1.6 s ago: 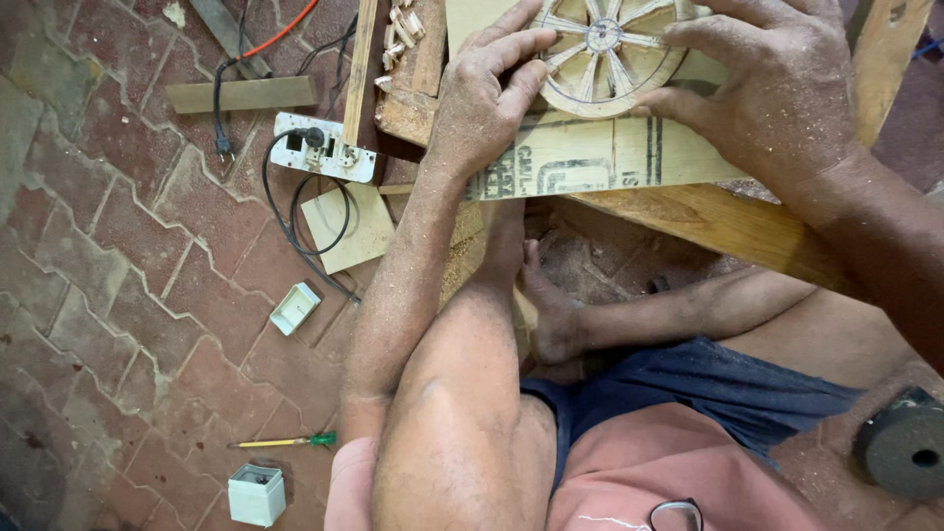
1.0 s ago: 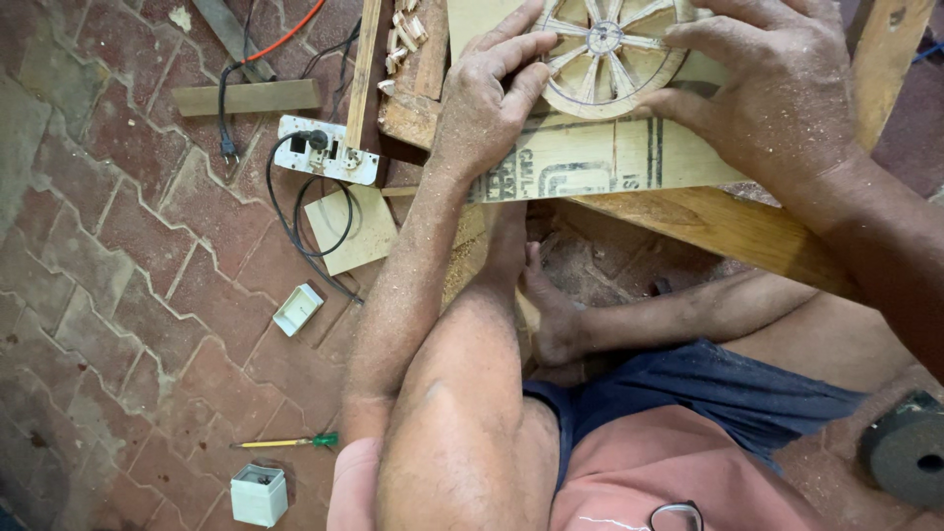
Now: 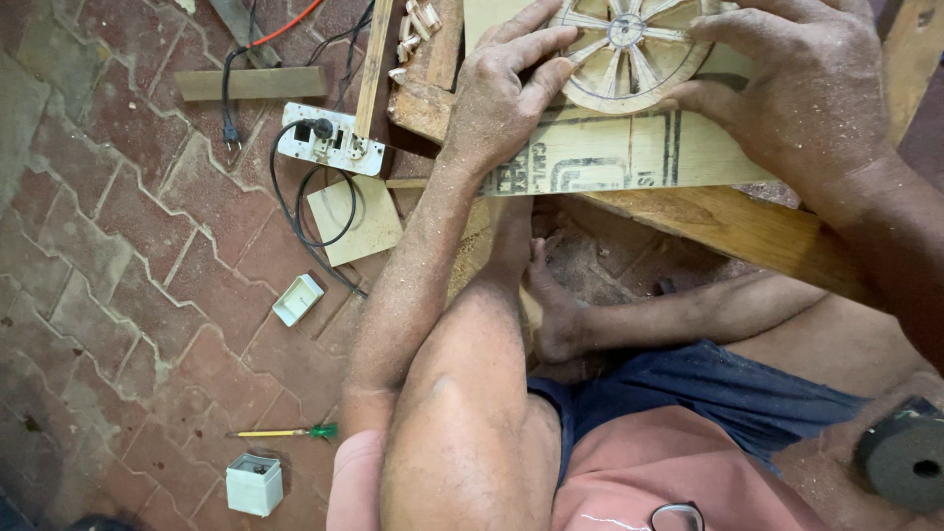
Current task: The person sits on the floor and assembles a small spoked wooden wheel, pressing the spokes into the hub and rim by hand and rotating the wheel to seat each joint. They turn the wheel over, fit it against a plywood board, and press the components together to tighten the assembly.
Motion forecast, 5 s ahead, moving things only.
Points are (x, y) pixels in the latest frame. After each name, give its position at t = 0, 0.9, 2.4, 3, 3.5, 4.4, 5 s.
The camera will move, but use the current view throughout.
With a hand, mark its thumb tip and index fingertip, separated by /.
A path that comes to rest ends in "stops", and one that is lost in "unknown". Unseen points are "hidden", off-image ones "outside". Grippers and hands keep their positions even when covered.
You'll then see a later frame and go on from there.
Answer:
small spoked wooden wheel: (625, 31) (485, 32) (633, 101) (665, 78) (715, 67) stops
left hand: (560, 67)/(560, 32) (445, 76)/(440, 41) (575, 132)/(579, 99) (599, 107)/(601, 73) (639, 101)/(640, 64) (652, 104)/(648, 67) (655, 113)/(648, 74)
right hand: (678, 110)/(712, 57) (558, 124)/(570, 72) (683, 165)/(707, 116) (713, 146)/(747, 96) (768, 138)/(805, 75) (781, 120)/(815, 68) (773, 122)/(806, 70)

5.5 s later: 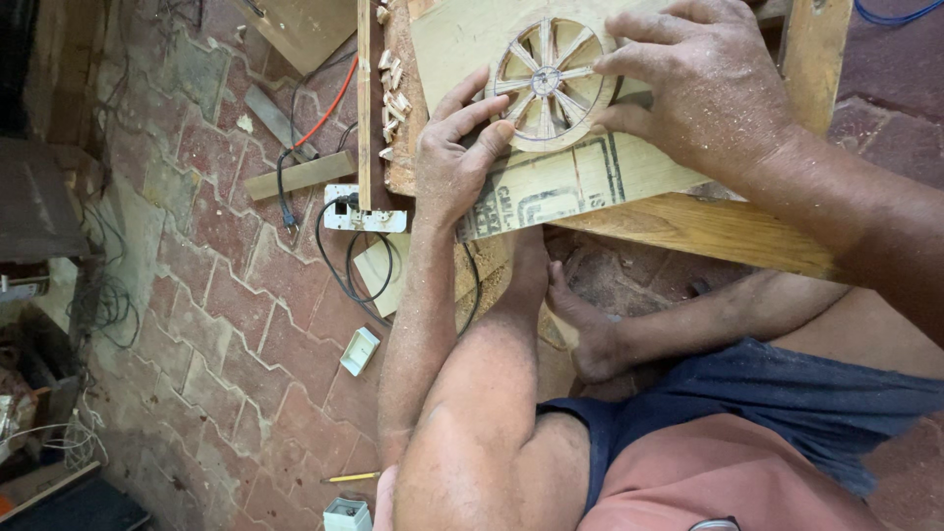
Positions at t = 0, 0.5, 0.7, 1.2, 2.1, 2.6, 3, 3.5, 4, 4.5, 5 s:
small spoked wooden wheel: (544, 83) (550, 82) (551, 79) (552, 79) (556, 59) (550, 66) (539, 77) (538, 80) (543, 86) (542, 101) (544, 101)
left hand: (506, 128)/(501, 99) (509, 125)/(503, 95) (509, 120)/(505, 91) (510, 120)/(506, 91) (522, 111)/(508, 81) (514, 120)/(500, 93) (499, 115)/(492, 87) (503, 114)/(497, 86) (501, 102)/(508, 80) (505, 107)/(510, 86) (500, 111)/(507, 89)
right hand: (601, 125)/(613, 76) (603, 130)/(614, 77) (601, 132)/(617, 76) (600, 131)/(618, 77) (642, 96)/(636, 55) (632, 96)/(629, 60) (620, 122)/(620, 80) (596, 134)/(604, 89) (609, 140)/(604, 109) (594, 160)/(597, 137) (600, 159)/(601, 132)

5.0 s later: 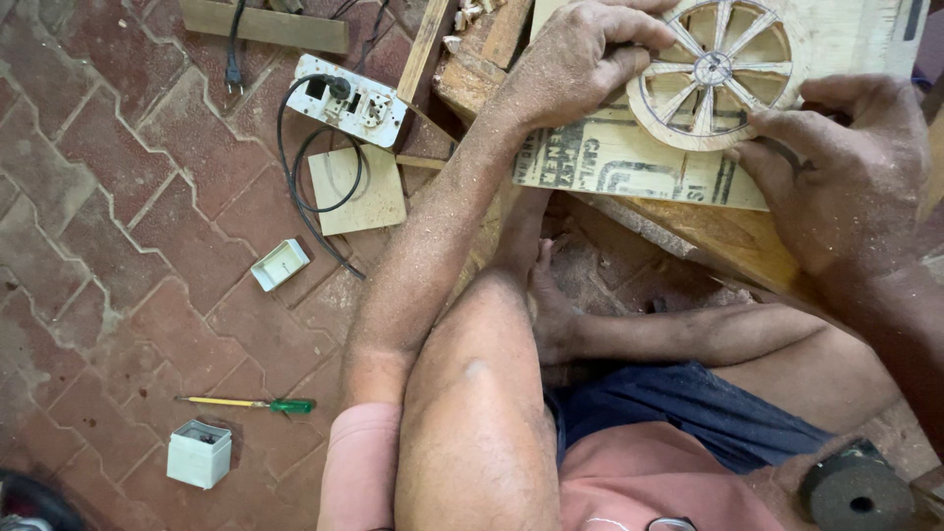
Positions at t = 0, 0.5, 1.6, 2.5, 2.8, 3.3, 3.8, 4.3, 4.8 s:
left hand: (643, 58)/(664, 37) (644, 54)/(664, 30) (643, 63)/(662, 40) (642, 45)/(664, 26) (643, 38)/(660, 25) (641, 37)/(661, 22) (646, 40)/(665, 18) (643, 53)/(664, 33) (645, 42)/(665, 22)

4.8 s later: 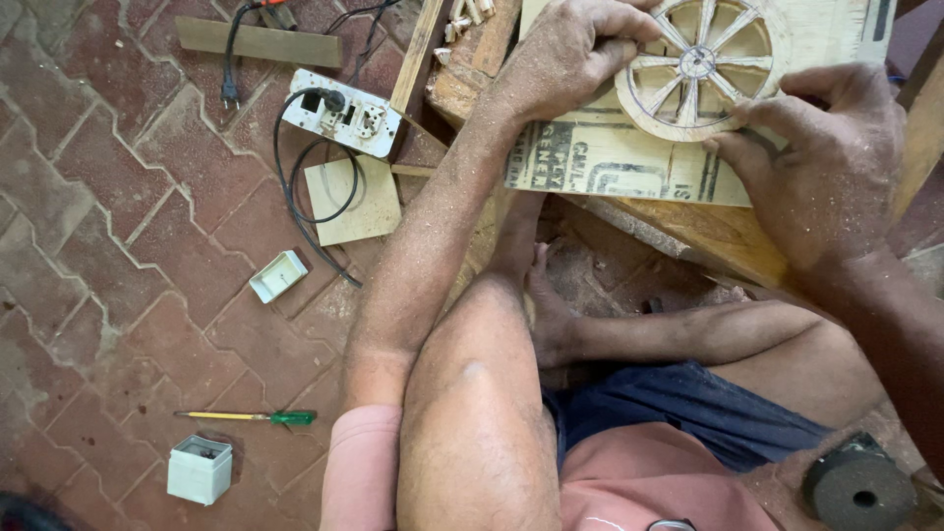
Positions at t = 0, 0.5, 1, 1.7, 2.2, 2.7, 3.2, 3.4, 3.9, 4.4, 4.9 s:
small spoked wooden wheel: (698, 63) (697, 55) (699, 51) (700, 49) (697, 56) (698, 62) (716, 61) (737, 96) (702, 266) (634, 323) (624, 334)
left hand: (634, 49)/(653, 30) (632, 40)/(650, 23) (637, 39)/(653, 25) (636, 38)/(655, 21) (634, 41)/(655, 21) (631, 55)/outside (629, 59)/outside (631, 96)/(650, 19) (600, 273)/(606, 186) (548, 333)/(547, 263) (543, 328)/(546, 269)
right hand: (734, 158)/(755, 129) (740, 157)/(757, 129) (740, 147)/(761, 120) (749, 148)/(765, 121) (743, 153)/(758, 121) (732, 149)/(762, 119) (746, 152)/(823, 98) (754, 192)/(872, 143) (717, 334)/(822, 310) (650, 375)/(721, 356) (636, 394)/(700, 374)

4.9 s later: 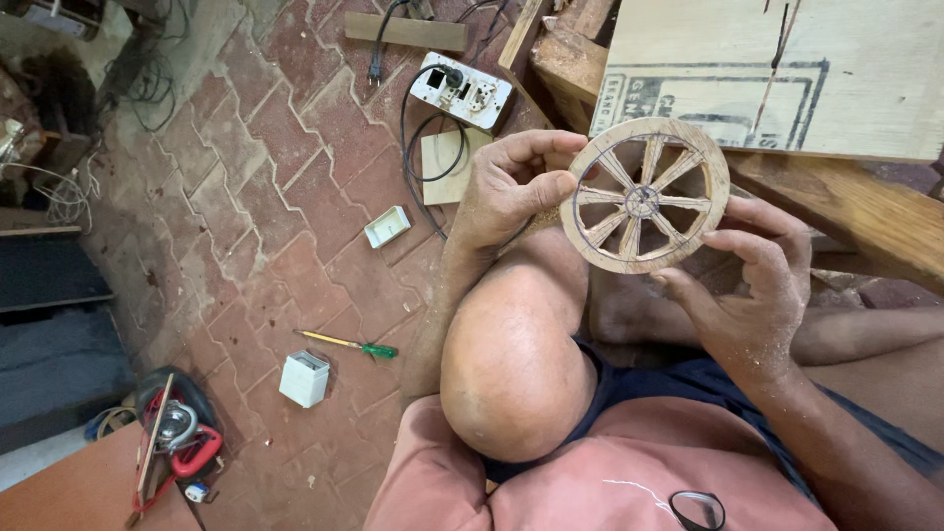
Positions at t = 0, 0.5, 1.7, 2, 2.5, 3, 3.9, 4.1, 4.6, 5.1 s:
small spoked wooden wheel: (642, 201) (634, 199) (634, 211) (637, 214) (641, 214) (659, 208) (714, 170) (721, 142) (753, 103) (804, 45)
left hand: (570, 182)/(581, 138) (555, 172)/(591, 116) (557, 178)/(585, 142) (565, 176)/(591, 144) (576, 175)/(602, 142) (587, 170)/(609, 137) (660, 92)/(678, 76) (644, 104)/(666, 69) (658, 111)/(665, 71) (680, 147)/(699, 94)
right hand: (653, 270)/(708, 243) (648, 267)/(695, 230) (660, 280)/(704, 268) (661, 284)/(703, 279) (665, 287)/(708, 278) (683, 282)/(740, 263) (797, 182)/(788, 166) (796, 164)/(792, 149) (834, 125)/(864, 89) (916, 42)/outside

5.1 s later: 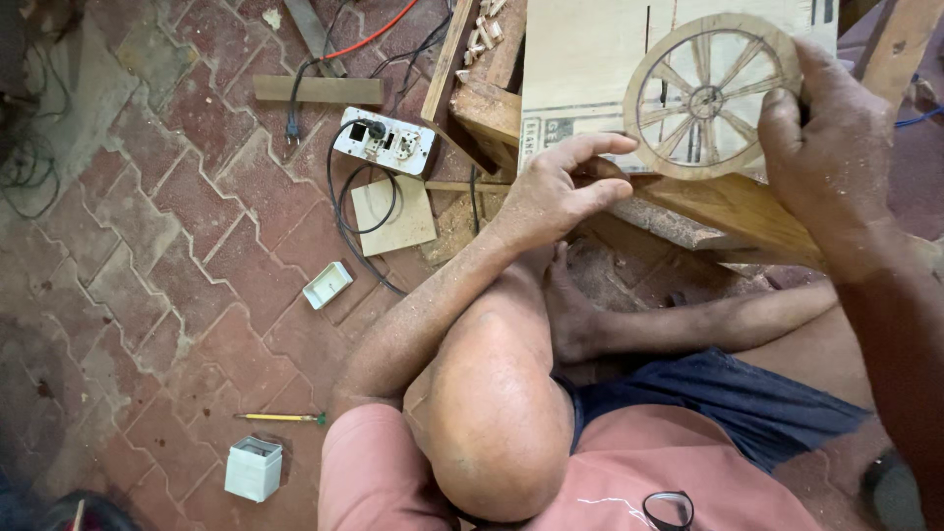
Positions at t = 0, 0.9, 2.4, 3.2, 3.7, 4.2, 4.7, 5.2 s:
small spoked wooden wheel: (706, 100) (703, 90) (701, 103) (712, 83) (717, 76) (714, 70) stops
left hand: (622, 192)/(629, 145) (629, 219)/(645, 135) (680, 170)/(700, 127) (705, 159)/(735, 125) (733, 143)/(751, 114) (748, 125)/(750, 118) (756, 118)/(752, 114) (761, 115)/(755, 114)
right hand: (791, 95)/(793, 41) (772, 80)/(786, 33) (754, 90)/(756, 56) (758, 73)/(763, 30) (776, 49)/(768, 27) (777, 33)/(752, 24) (734, 35)/(735, 9) (722, 71)/(735, 5)

